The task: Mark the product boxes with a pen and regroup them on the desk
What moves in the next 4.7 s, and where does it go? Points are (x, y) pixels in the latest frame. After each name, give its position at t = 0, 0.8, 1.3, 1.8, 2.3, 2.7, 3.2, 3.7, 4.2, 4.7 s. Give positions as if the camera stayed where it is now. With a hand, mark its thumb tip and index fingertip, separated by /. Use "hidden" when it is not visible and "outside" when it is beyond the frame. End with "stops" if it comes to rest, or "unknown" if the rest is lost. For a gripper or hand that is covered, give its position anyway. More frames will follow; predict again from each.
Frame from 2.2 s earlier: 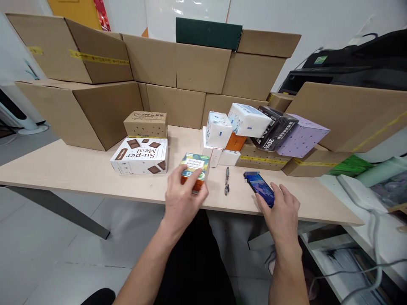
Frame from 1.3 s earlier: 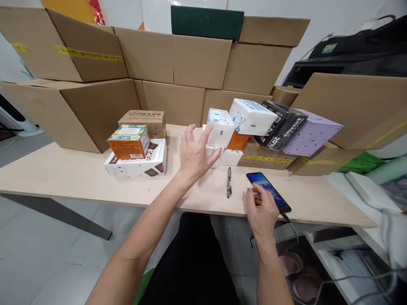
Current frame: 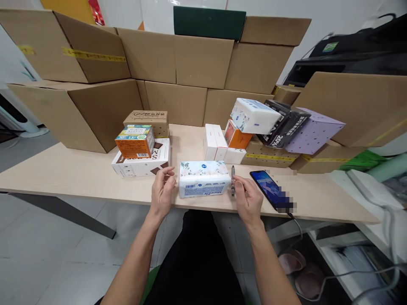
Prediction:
black pen: (233, 180) (233, 180) (233, 180) (233, 180) (233, 180) (233, 180) (230, 178) (234, 156) (225, 156) (228, 157)
left hand: (174, 178)/(175, 168) (174, 184)/(176, 172) (178, 175)/(179, 170) (181, 179)/(182, 171) (183, 189)/(181, 166) (181, 192)/(188, 171) (190, 185)/(189, 173) stops
right hand: (237, 183)/(232, 178) (233, 189)/(226, 185) (230, 189)/(225, 177) (231, 191)/(225, 176) (233, 190)/(225, 180) (240, 180)/(231, 172) (238, 181)/(235, 180) (229, 158)/(228, 158) (218, 159)/(220, 166) (218, 159)/(220, 166)

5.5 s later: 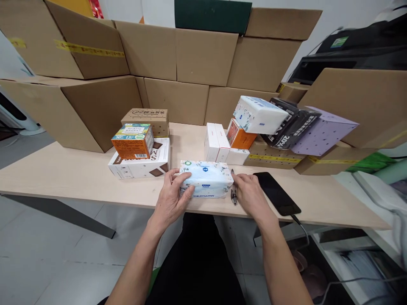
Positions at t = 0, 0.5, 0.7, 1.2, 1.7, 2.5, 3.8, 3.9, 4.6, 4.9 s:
white and blue tissue pack: (206, 179) (206, 179) (207, 180) (207, 180) (207, 180) (207, 180) (201, 184) (191, 183) (182, 135) (180, 130)
smartphone with charging cable: (277, 193) (274, 192) (273, 194) (271, 218) (242, 210) (235, 202) (285, 200) stops
left hand: (190, 187)/(190, 174) (191, 187)/(190, 174) (191, 187)/(190, 173) (186, 190)/(177, 172) (243, 233)/(235, 216) (235, 222)/(227, 209) (189, 196)/(185, 176) (185, 196)/(178, 177) (191, 150)/(185, 139) (190, 144)/(187, 128)
right hand: (239, 184)/(231, 176) (272, 200)/(286, 186) (271, 202)/(286, 188) (267, 229)/(288, 206) unknown

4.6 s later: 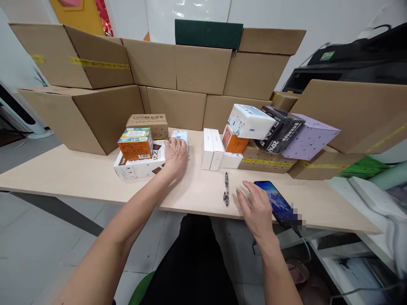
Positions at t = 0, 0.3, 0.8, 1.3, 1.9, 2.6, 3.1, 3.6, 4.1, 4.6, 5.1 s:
white power bank box: (207, 148) (207, 148) (200, 147) (175, 184) (194, 180) (197, 177) (196, 180) (194, 175) (194, 182) (196, 187) (195, 187)
left hand: (187, 154)/(182, 143) (187, 148)/(185, 132) (204, 155)/(200, 147) (149, 176)/(151, 167) (169, 172)/(164, 165) (169, 179)/(164, 162) (164, 185)/(165, 176) (170, 185)/(163, 178) (172, 185)/(172, 171) (165, 187)/(175, 180) (158, 190)/(169, 185)
right hand: (239, 192)/(242, 183) (240, 192)/(240, 186) (242, 194)/(240, 191) (240, 191)/(238, 188) (221, 192)/(225, 175) (223, 192)/(227, 177) (232, 193)/(226, 180) (227, 192)/(226, 183) (232, 193)/(230, 178) (236, 187)/(229, 181) (234, 190)/(230, 189)

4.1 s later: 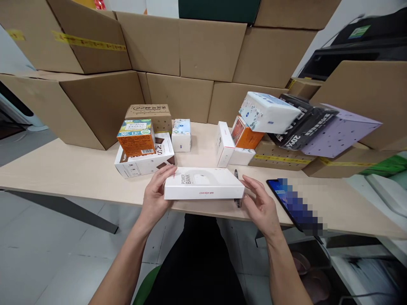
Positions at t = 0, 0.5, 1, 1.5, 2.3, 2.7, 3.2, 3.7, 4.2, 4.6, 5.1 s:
black pen: (237, 188) (237, 188) (241, 189) (284, 179) (259, 180) (257, 180) (252, 185) (241, 187) stops
smartphone with charging cable: (292, 204) (292, 204) (292, 204) (292, 204) (292, 204) (292, 204) (292, 204) (282, 194) (288, 203) (283, 209) (242, 211)
left hand: (178, 185)/(178, 170) (169, 186)/(180, 179) (162, 191)/(174, 186) (222, 210)/(233, 201) (237, 206)/(237, 192) (237, 206)/(237, 193) (235, 207)/(237, 194) (235, 206)/(235, 195) (235, 207)/(236, 194) (231, 212)/(239, 200) (246, 222)/(236, 206)
right hand: (243, 194)/(242, 177) (248, 187)/(240, 180) (245, 189)/(239, 188) (263, 171)/(262, 172) (239, 177)/(238, 181) (238, 177)/(236, 181) (253, 178)/(244, 170) (271, 194)/(284, 181) (284, 211)/(304, 193) (272, 219)/(313, 200) (235, 224)/(274, 210)

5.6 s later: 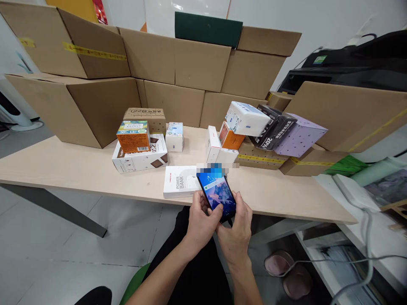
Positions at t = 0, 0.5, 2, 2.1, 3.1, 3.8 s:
smartphone with charging cable: (218, 194) (224, 194) (265, 190) stops
white power bank box: (189, 181) (189, 181) (179, 189) (177, 189) (138, 118) (138, 118)
white power bank box: (213, 145) (213, 145) (213, 145) (213, 145) (214, 143) (195, 177)
left hand: (221, 203)/(212, 197) (224, 206)/(214, 201) (160, 210)/(160, 188) (157, 209)/(157, 187) (216, 158)/(209, 144) (170, 164)/(166, 155)
right hand: (214, 208)/(239, 194) (220, 208)/(245, 192) (242, 190)/(247, 180) (240, 190)/(244, 180) (242, 190)/(242, 185) (242, 186)/(241, 181)

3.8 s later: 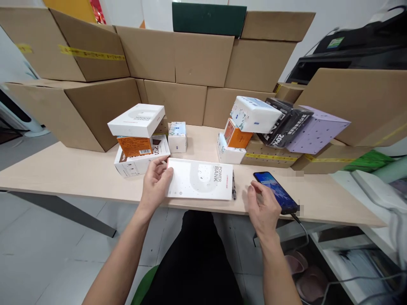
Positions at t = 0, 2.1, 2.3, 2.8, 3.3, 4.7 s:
black pen: (234, 186) (244, 170) (242, 170) (245, 168) (248, 166) (245, 171)
white power bank box: (200, 180) (203, 175) (204, 170) (209, 174) (208, 180) (204, 180)
left hand: (173, 167)/(168, 158) (180, 174)/(173, 163) (182, 176)/(176, 161) (180, 181)/(179, 161) (175, 190)/(188, 181) (219, 202)/(226, 200)
right hand: (251, 188)/(249, 182) (240, 176)/(238, 172) (239, 177)/(236, 171) unknown

